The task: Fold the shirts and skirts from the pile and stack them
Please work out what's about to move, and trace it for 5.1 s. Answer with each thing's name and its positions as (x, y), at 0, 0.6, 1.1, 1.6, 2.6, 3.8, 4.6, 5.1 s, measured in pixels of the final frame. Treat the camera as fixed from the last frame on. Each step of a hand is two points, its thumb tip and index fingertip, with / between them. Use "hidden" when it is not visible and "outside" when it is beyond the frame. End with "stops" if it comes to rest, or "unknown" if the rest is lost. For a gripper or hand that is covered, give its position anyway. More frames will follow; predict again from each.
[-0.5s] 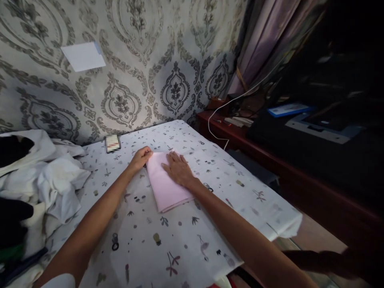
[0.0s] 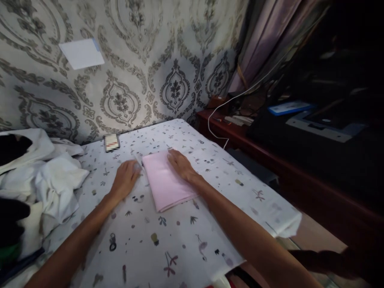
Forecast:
folded pink garment: (167, 181) (171, 177) (171, 177) (170, 179) (160, 176) (174, 125) stops
left hand: (138, 168)/(138, 163) (129, 177)/(129, 169) (144, 150)/(146, 146) (184, 221)/(189, 199) (139, 172)/(137, 167) unknown
right hand: (167, 155)/(166, 151) (187, 138)/(188, 134) (190, 136)/(188, 134) (158, 161)/(156, 155) unknown

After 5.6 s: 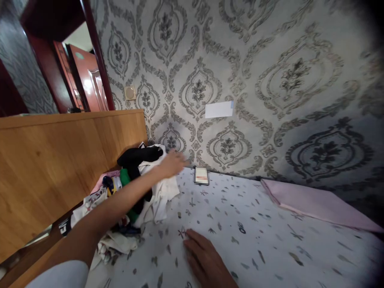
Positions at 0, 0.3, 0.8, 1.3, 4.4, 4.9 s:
white T-shirt with black sleeves: (156, 158) (156, 158) (152, 155) (150, 139) (294, 192) (251, 286)
black garment: (135, 160) (134, 167) (138, 171) stops
left hand: (180, 171)/(183, 166) (136, 149)/(138, 145) (147, 146)/(147, 147) (141, 117)/(142, 119) (182, 197)/(188, 192) (202, 241)/(205, 241)

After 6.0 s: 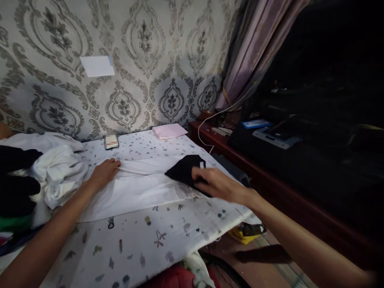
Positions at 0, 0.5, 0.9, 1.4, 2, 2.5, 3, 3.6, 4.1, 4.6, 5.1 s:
white T-shirt with black sleeves: (144, 186) (154, 192) (153, 186) (151, 186) (152, 185) (149, 185) (153, 189) (162, 185) (167, 184) (165, 183) (161, 185)
left hand: (117, 168)/(120, 167) (115, 169)/(118, 168) (106, 154)/(104, 154) (108, 153)/(107, 153) (118, 174)/(120, 169) (107, 206)/(115, 197) (170, 163)/(167, 169) (188, 138)/(189, 137) (193, 144)/(194, 137) (198, 193)/(200, 180) (127, 148)/(127, 145)
right hand: (197, 184)/(192, 184) (198, 187)/(191, 183) (194, 137)/(192, 140) (176, 130)/(173, 131) (206, 164)/(207, 162) (214, 192)/(214, 191) (215, 197)/(212, 192) (237, 198)/(227, 199) (251, 195)/(249, 199) (184, 157)/(180, 151) (182, 136)/(180, 132)

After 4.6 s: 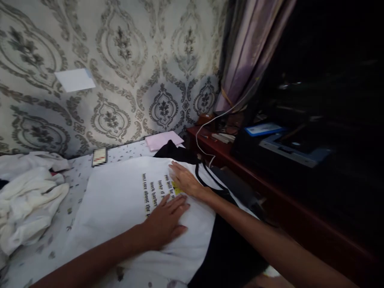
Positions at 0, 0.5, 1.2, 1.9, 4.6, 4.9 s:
white T-shirt with black sleeves: (147, 212) (148, 210) (149, 204) (149, 204) (125, 247) (145, 225)
left hand: (186, 228)/(191, 208) (110, 166)/(112, 162) (103, 167)/(105, 165) (119, 187)/(120, 177) (101, 282)/(116, 270) (132, 197)/(133, 184)
right hand: (173, 175)/(170, 167) (174, 147)/(173, 142) (172, 135)/(170, 134) (149, 167)/(146, 162) unknown

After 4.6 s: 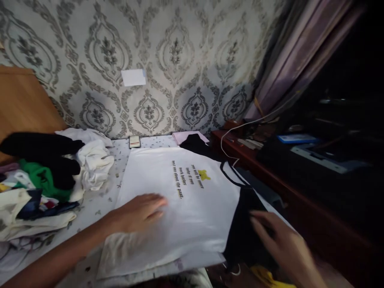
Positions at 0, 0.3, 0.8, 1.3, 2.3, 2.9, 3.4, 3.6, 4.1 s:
white T-shirt with black sleeves: (174, 200) (175, 199) (176, 190) (174, 189) (174, 189) (175, 188) (175, 191) (173, 189) (177, 192)
left hand: (161, 215)/(167, 213) (167, 175)/(166, 166) (131, 146)/(133, 146) (133, 146)/(135, 146) (140, 156)/(140, 151) (140, 155)/(140, 152) (148, 147)/(150, 147) (147, 147)/(148, 147) (137, 171)/(140, 171)

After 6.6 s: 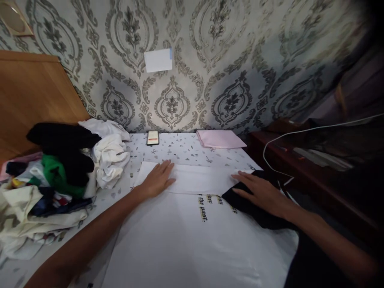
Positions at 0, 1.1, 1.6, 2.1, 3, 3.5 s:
white T-shirt with black sleeves: (198, 220) (193, 230) (199, 233) (195, 234) stops
left hand: (172, 178)/(171, 165) (264, 222)/(274, 219) (255, 194)/(254, 196) (247, 205)/(254, 203) (227, 213)/(239, 218) (228, 216)/(240, 222)
right hand: (235, 189)/(231, 178) (301, 226)/(284, 216) (299, 196)/(295, 191) (310, 225)/(295, 204) (310, 233)/(296, 225) (314, 240)/(297, 232)

